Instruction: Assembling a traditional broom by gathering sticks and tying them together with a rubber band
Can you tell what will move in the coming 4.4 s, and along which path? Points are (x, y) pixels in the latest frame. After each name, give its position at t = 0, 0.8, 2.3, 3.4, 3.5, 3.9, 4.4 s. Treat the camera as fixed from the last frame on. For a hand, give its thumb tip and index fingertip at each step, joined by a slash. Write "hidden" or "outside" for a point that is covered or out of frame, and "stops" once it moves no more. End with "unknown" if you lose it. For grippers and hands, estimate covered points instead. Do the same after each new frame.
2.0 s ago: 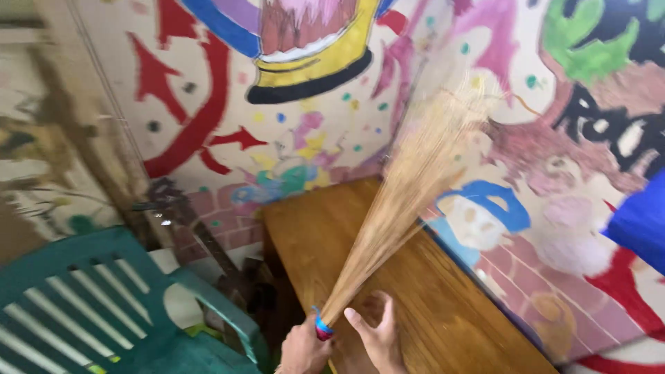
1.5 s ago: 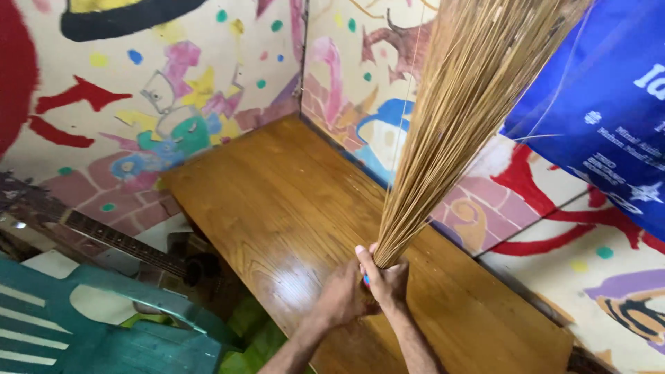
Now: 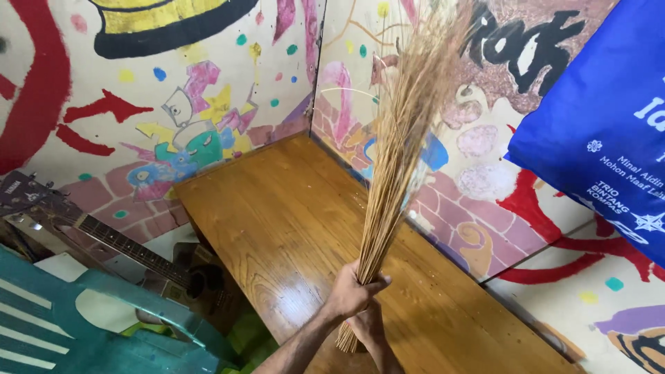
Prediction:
bundle of broom sticks: (393, 187) (420, 211) (399, 201) (102, 295) (75, 313) outside outside
blue rubber band: hidden hidden hidden (264, 319) (253, 319) (163, 345) outside
left hand: (388, 279)/(380, 279) (389, 301)/(382, 293) (379, 304)/(367, 299) (264, 331)/(264, 321) (252, 333)/(252, 325) (151, 372)/(114, 332) outside
right hand: (344, 294)/(346, 287) (343, 297)/(350, 287) (330, 354)/(334, 344) (264, 334)/(273, 317) (260, 328)/(265, 310) (192, 329)/(191, 322) outside

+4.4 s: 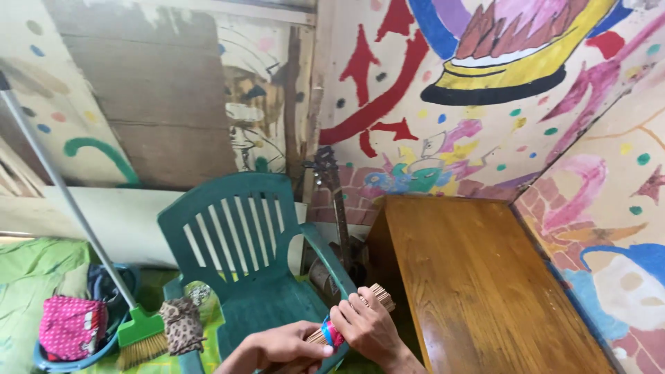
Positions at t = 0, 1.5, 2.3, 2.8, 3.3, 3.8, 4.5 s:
bundle of broom sticks: (324, 332) (270, 341) (273, 321) (289, 293) (296, 278) (284, 283) (252, 295)
blue rubber band: (326, 332) (257, 365) (260, 348) (278, 330) (283, 314) (273, 310) (239, 319)
left hand: (333, 353)/(333, 353) outside/(265, 348) (275, 360)/(262, 345) (285, 341)/(274, 325) (290, 327)/(279, 315) (285, 323)/(270, 311) (260, 321)/(242, 316)
right hand: (338, 318)/(338, 308) (260, 363)/(251, 352) (263, 345)/(259, 341) (276, 324)/(266, 319) (279, 315)/(282, 307) (275, 305)/(277, 304) (241, 322)/(247, 313)

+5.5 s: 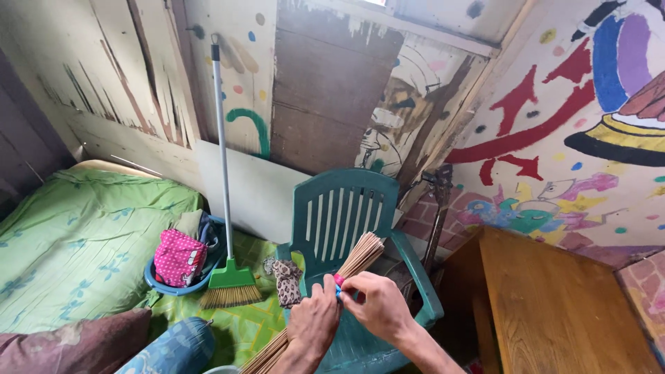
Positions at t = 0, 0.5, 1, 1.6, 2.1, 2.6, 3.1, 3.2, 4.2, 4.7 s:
bundle of broom sticks: (330, 294) (337, 279) (343, 271) (350, 278) (358, 282) (361, 283) (372, 292) (373, 293) (285, 327) (346, 259)
blue rubber band: (339, 292) (334, 289) (338, 288) (356, 281) (360, 294) (363, 297) (361, 305) (362, 307) (391, 327) (422, 315)
left hand: (340, 298)/(326, 290) (343, 296)/(322, 292) (341, 299)/(329, 289) (365, 297)/(354, 287) (365, 298)/(366, 292) (361, 298)/(360, 307) (372, 313)/(381, 308) (374, 317)/(381, 310) (387, 338)/(367, 335) (417, 334)/(403, 337)
right hand: (342, 297)/(345, 289) (348, 292)/(347, 287) (341, 295)/(348, 287) (386, 269)/(386, 264) (394, 274)/(389, 261) (363, 311)/(360, 310) (411, 268)/(398, 275) (417, 268)/(402, 276) (409, 368)/(415, 358) (461, 373)/(467, 368)

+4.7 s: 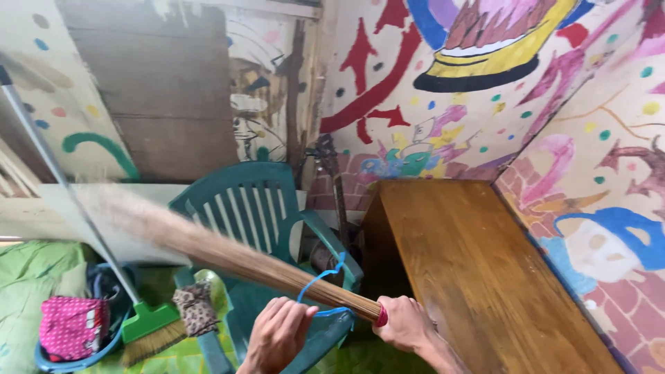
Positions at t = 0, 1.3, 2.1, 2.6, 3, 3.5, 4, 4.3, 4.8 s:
bundle of broom sticks: (244, 262) (590, 254) (578, 245) (638, 288) (609, 263) (589, 247) (441, 221) (372, 233) (308, 264)
blue rubber band: (317, 289) (559, 314) (555, 315) (572, 308) (567, 314) (560, 329) (501, 296) (447, 277) (323, 299)
left hand: (316, 309)/(304, 317) (568, 341)/(558, 326) (557, 331)/(546, 321) (566, 339)/(563, 329) (560, 343)/(559, 334) (550, 335)/(548, 327) (501, 312)/(497, 316) (450, 295)/(444, 298) (350, 294)/(353, 298)
right hand: (376, 322)/(381, 315) (477, 332)/(477, 323) (477, 338)/(474, 328) (514, 367)/(503, 357) (500, 340)/(495, 334) (468, 332)/(463, 323) (470, 358)/(470, 350) (468, 351)/(466, 349) (436, 343)/(432, 338)

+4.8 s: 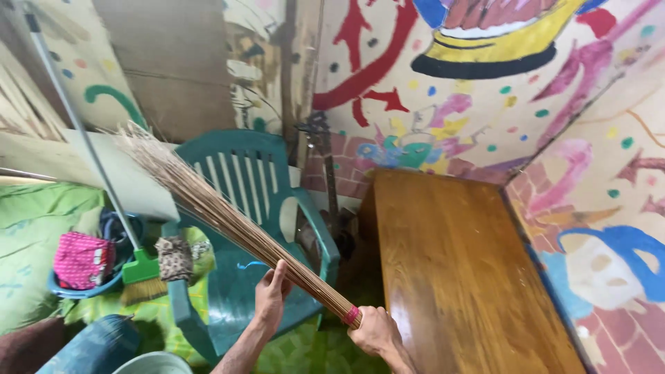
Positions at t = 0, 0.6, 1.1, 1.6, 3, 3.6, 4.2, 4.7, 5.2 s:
bundle of broom sticks: (241, 229) (185, 208) (117, 252) (86, 283) (184, 238) (176, 242) (175, 256) (181, 271) (180, 269)
blue rubber band: (255, 266) (217, 239) (242, 246) hidden (192, 223) (163, 229) (171, 247) (178, 265) (181, 270)
left hand: (282, 265)/(289, 272) (217, 266)/(213, 249) (209, 284)/(221, 257) (209, 266)/(211, 250) (204, 242)/(198, 244) (192, 241)/(190, 246) (195, 253)/(192, 255) (189, 264)/(185, 262) (192, 269)/(186, 261)
right hand: (352, 328)/(353, 323) (279, 281)/(285, 275) (245, 277)/(249, 269) (226, 260)/(231, 251) (210, 206)/(202, 214) (175, 238)/(168, 232) (176, 247)/(178, 246) (195, 260)/(191, 260) (191, 263)/(196, 269)

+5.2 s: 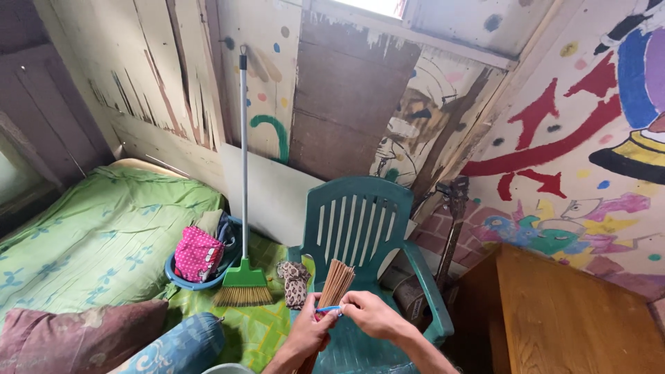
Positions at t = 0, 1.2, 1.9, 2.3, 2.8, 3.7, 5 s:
bundle of broom sticks: (325, 306) (323, 315) (326, 318) (330, 313) (328, 303) (358, 264) (327, 288)
blue rubber band: (328, 309) (323, 303) (328, 316) (332, 316) (335, 298) (374, 255) (356, 271)
left hand: (338, 311)/(329, 299) (302, 295)/(314, 296) (314, 281)/(314, 294) (328, 282)/(321, 292) (329, 270)/(321, 281) (354, 247)/(352, 245) (359, 225)/(347, 221)
right hand: (343, 307)/(344, 314) (338, 301)/(335, 305) (344, 322)/(339, 325) (342, 322)/(337, 330) (356, 302)/(352, 311) (385, 242)/(374, 245) (352, 243)/(341, 245)

